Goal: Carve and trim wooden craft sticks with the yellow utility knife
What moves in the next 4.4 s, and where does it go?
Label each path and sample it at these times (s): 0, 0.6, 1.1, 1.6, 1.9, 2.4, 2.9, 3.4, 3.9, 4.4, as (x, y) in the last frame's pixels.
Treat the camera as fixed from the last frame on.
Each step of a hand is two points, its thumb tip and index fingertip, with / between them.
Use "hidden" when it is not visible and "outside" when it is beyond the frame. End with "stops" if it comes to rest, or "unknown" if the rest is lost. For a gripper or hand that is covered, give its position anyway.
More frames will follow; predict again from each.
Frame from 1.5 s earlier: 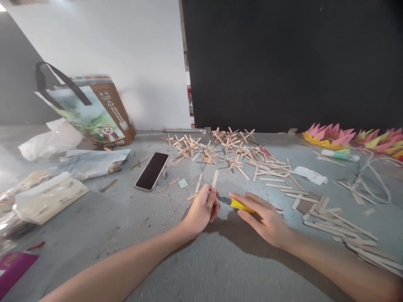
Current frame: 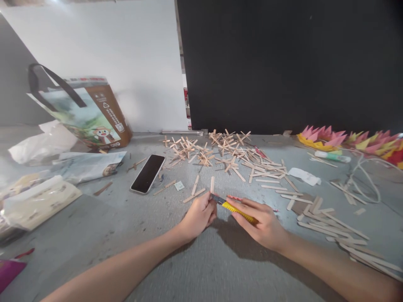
yellow utility knife: (233, 209) (233, 207) (235, 207) (234, 207) (235, 206) (236, 203) (228, 204) (246, 193) (240, 195) (234, 199)
wooden craft stick: (212, 186) (212, 185) (214, 186) (217, 187) (218, 187) (219, 187) (213, 185) (218, 199) (209, 192) (214, 191)
left hand: (215, 202)/(219, 206) (215, 200)/(217, 202) (217, 195)/(217, 207) (216, 196)/(215, 210) (216, 196)/(218, 204) (216, 193)/(211, 198) (210, 190)/(203, 197) (220, 201)/(214, 204) (209, 185)/(208, 193) (220, 198)/(221, 200)
right hand: (238, 215)/(227, 200) (237, 212)/(227, 199) (238, 212)/(227, 198) (237, 213)/(226, 198) (238, 210)/(227, 197) (240, 210)/(233, 197) (233, 215)/(222, 196) (239, 199)/(237, 187) (235, 202)/(233, 199) (241, 201)/(227, 191)

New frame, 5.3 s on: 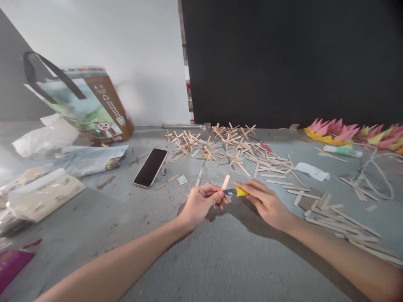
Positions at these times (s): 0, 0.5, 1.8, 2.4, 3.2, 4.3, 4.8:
left hand: (226, 192)/(224, 196) (226, 191)/(224, 197) (228, 196)/(225, 201) (227, 195)/(226, 200) (227, 196)/(225, 200) (230, 197)/(225, 214) (230, 199)/(226, 216)

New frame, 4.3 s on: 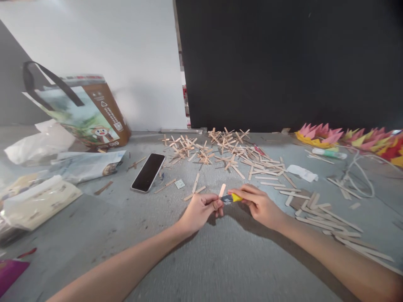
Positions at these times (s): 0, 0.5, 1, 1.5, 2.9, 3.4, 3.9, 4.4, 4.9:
left hand: (225, 199)/(221, 216) (226, 201)/(222, 218) (225, 201)/(224, 215) (226, 201)/(223, 215) (226, 202)/(224, 214) (227, 203)/(224, 216) (227, 202)/(223, 216) (225, 198)/(223, 213) (223, 196)/(221, 195)

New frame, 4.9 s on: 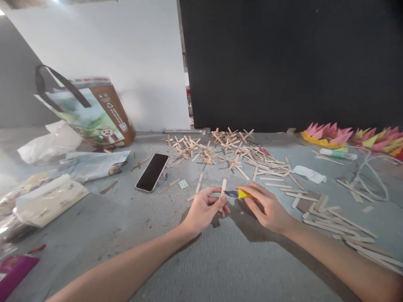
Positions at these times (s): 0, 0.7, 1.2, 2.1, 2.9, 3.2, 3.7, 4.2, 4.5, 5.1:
yellow utility knife: (242, 194) (244, 197) (249, 187) (242, 221) (239, 220) (239, 221) (234, 217) (231, 216) (229, 215) (225, 215)
wooden craft stick: (223, 190) (224, 191) (222, 198) (220, 218) (221, 219) (221, 220) (221, 220) (220, 220) (220, 220) (223, 219)
left hand: (227, 197)/(225, 195) (227, 197)/(224, 188) (224, 207)/(227, 187) (227, 237)/(231, 212) (227, 236)/(230, 212) (227, 236)/(229, 214) (226, 236)/(229, 215) (227, 237)/(229, 215) (226, 234)/(230, 212) (216, 210)/(219, 206)
right hand: (247, 199)/(236, 190) (248, 201)/(240, 196) (251, 191)/(243, 184) (252, 227)/(233, 214) (246, 228)/(239, 220) (244, 227)/(245, 225) (243, 221)/(244, 223) unknown

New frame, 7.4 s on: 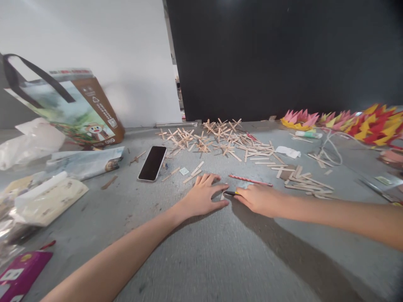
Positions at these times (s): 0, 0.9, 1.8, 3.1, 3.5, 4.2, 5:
yellow utility knife: (234, 194) (238, 192) (232, 192) (236, 194) (234, 194) (231, 183) (223, 179)
wooden craft stick: (224, 195) (224, 196) (224, 195) (223, 192) (223, 191) (215, 178) (212, 178)
left hand: (228, 203)/(230, 188) (229, 205)/(231, 189) (228, 205)/(230, 190) (228, 203)/(228, 190) (229, 204)/(229, 181) (222, 188)/(217, 170) (220, 185)/(213, 169)
right hand: (237, 197)/(240, 199) (238, 195)/(248, 203) (245, 197)/(243, 202) (235, 197)/(246, 202) (231, 197)/(243, 202) (230, 186)/(232, 184) (232, 180)/(220, 177)

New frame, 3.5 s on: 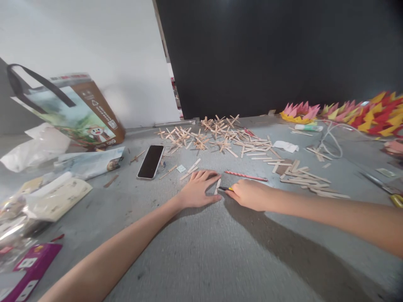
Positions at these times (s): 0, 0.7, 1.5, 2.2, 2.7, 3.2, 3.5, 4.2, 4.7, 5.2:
yellow utility knife: (229, 190) (226, 179) (217, 175) stops
wooden craft stick: (217, 186) (209, 175) (206, 174) (207, 173) (210, 175) (210, 175) (211, 175) (209, 178) (210, 176) (209, 173)
left hand: (223, 199)/(224, 177) (215, 184)/(212, 166) (213, 181)/(207, 166) (215, 181)/(210, 164) (216, 183)/(212, 169) (216, 184)/(212, 167) (216, 183)/(212, 168) (213, 188)/(213, 171) (215, 182)/(209, 173) (213, 179)/(207, 183)
right hand: (226, 192)/(238, 197) (224, 181)/(227, 180) (227, 176)/(214, 173) (227, 178)/(212, 175) (227, 177)/(211, 175) (226, 178)/(211, 176) (225, 178)/(211, 177) (224, 179)/(211, 179) (224, 179)/(212, 179) (223, 178)/(211, 175)

